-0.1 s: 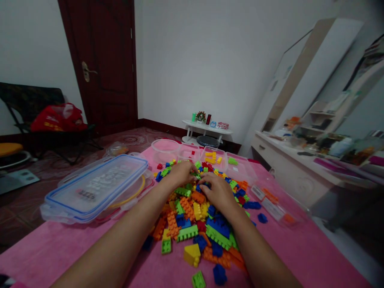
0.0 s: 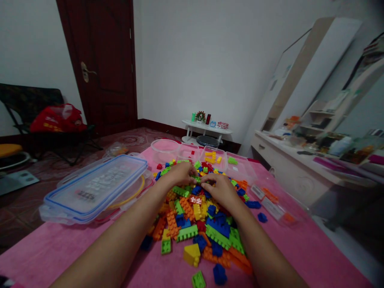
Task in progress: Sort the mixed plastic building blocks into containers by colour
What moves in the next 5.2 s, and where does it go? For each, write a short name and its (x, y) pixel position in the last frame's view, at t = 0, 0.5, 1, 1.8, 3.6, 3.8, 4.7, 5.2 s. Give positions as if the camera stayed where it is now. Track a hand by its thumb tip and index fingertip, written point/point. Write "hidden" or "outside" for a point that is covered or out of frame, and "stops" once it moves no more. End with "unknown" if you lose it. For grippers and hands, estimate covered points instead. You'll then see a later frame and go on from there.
long green block: (218, 238) (220, 240) (220, 208) (219, 172) (235, 159) (244, 155) (240, 167) (240, 167)
green building block: (196, 179) (200, 169) (202, 169) (217, 172) (233, 160) hidden hidden hidden
left hand: (196, 182)/(197, 176) (194, 171)/(195, 167) (198, 172)/(198, 169) (218, 177)/(216, 174) (219, 189)/(221, 181) (226, 213)/(231, 204) (217, 207)/(224, 204) (216, 182)/(215, 177)
right hand: (203, 184)/(200, 184) (216, 231)/(214, 219) (221, 201)/(222, 207) (222, 171)/(221, 169) (233, 157)/(236, 160) (236, 156)/(242, 153) (222, 193)/(219, 191) (193, 257)/(184, 257)

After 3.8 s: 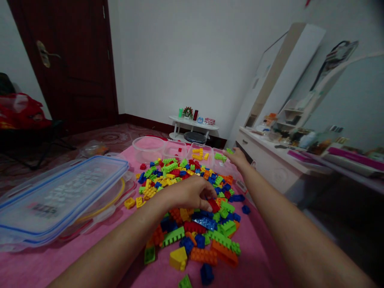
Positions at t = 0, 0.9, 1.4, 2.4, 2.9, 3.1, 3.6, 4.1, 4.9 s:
long green block: (229, 150) (226, 163) (226, 163) (226, 163) (226, 163) (226, 163) (226, 163) hidden hidden
orange studded block: hidden hidden hidden hidden hidden hidden (182, 200) (216, 173) (239, 183)
left hand: (212, 211)/(217, 201) (204, 205)/(211, 201) (203, 180)/(202, 174) (183, 177)/(184, 174) (186, 177)/(186, 175) (186, 176)/(186, 175) (186, 171)/(186, 170) (190, 176)/(190, 175) (204, 194)/(213, 190)
right hand: (222, 152)/(227, 149) (209, 192)/(206, 190) (179, 262)/(170, 264) (207, 190)/(203, 189) (202, 211)/(197, 213) (204, 196)/(202, 197) (183, 200)/(176, 191) (220, 176)/(217, 165) (229, 182)/(224, 180)

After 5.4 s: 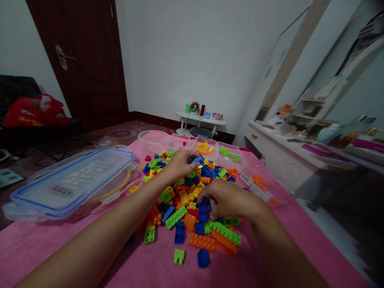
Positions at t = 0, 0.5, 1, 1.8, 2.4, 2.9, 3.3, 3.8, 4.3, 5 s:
blue building blocks: (197, 160) (197, 168) (186, 155) (164, 150) (153, 148) stops
bunch of green blocks: hidden hidden hidden hidden hidden hidden hidden hidden (174, 157) (190, 158)
left hand: (198, 164)/(201, 159) (201, 155)/(205, 169) (197, 157)/(195, 157) (159, 144)/(154, 146) (163, 161)/(161, 162) (151, 189)/(165, 182) (145, 232)/(164, 198) (176, 160)/(173, 158) (175, 161)/(173, 156) (191, 160)/(188, 158)
right hand: (213, 216)/(199, 205) (203, 172)/(198, 165) (205, 167)/(201, 163) (203, 170)/(198, 169) (197, 174)/(193, 174) outside/(113, 257) (166, 214)/(161, 206) (197, 174)/(194, 171) (201, 177)/(194, 172) (208, 172)/(202, 161)

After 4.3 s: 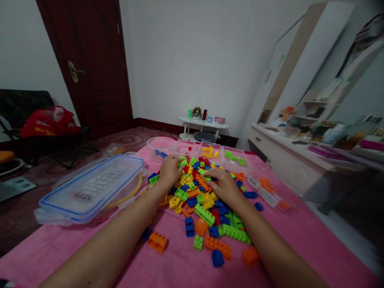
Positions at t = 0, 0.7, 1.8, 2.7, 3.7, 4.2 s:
bunch of green blocks: (182, 162) (199, 163) (213, 171) (227, 155) (239, 162) (239, 162)
small yellow block: hidden hidden hidden hidden (231, 183) (257, 176)
left hand: (183, 166)/(181, 162) (200, 165)/(197, 163) (209, 169)/(208, 169) (201, 176)/(205, 175) (192, 163)/(192, 159) (206, 191)/(209, 184)
right hand: (210, 181)/(203, 177) (217, 177)/(210, 166) (209, 177)/(210, 171) (225, 161)/(226, 156) (231, 188)/(227, 179) (257, 182)/(253, 174)

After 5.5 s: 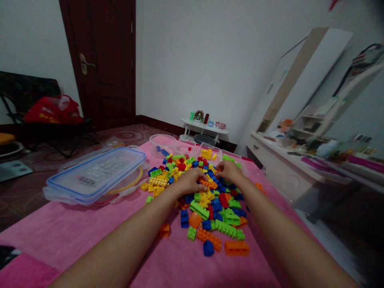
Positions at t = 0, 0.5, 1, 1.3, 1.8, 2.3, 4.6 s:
orange building block: hidden hidden (203, 183) (203, 183) (201, 173) (226, 170) hidden
left hand: (207, 190)/(206, 182) (207, 189)/(207, 182) (207, 189)/(207, 182) (206, 189)/(207, 182) (206, 166)/(205, 168) (216, 169)/(213, 167) (202, 140)/(199, 139)
right hand: (218, 176)/(216, 171) (216, 170)/(217, 170) (243, 165)/(243, 163) (253, 174)/(253, 170) (214, 181)/(216, 181) (226, 173)/(227, 173) (215, 178)/(212, 174)

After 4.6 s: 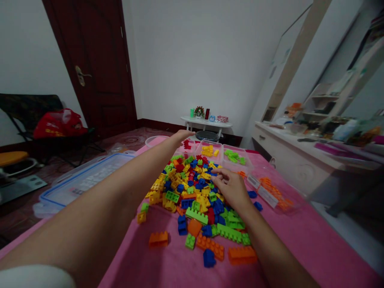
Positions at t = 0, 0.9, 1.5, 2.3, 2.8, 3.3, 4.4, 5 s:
small red block: hidden hidden hidden (190, 163) (177, 141) hidden (182, 148) (182, 148)
left hand: (198, 138)/(195, 137) (187, 169)/(191, 161) (189, 176)/(201, 173) (193, 170)/(195, 168) (182, 138)/(181, 135) (190, 158)/(187, 158) (216, 177)/(216, 177) (212, 179)/(216, 174)
right hand: (212, 177)/(210, 174) (207, 184)/(203, 183) (207, 184)/(201, 184) (206, 184)/(202, 185) (209, 183)/(205, 183) (208, 183)/(204, 184) (210, 179)/(211, 169) (211, 175)/(211, 170)

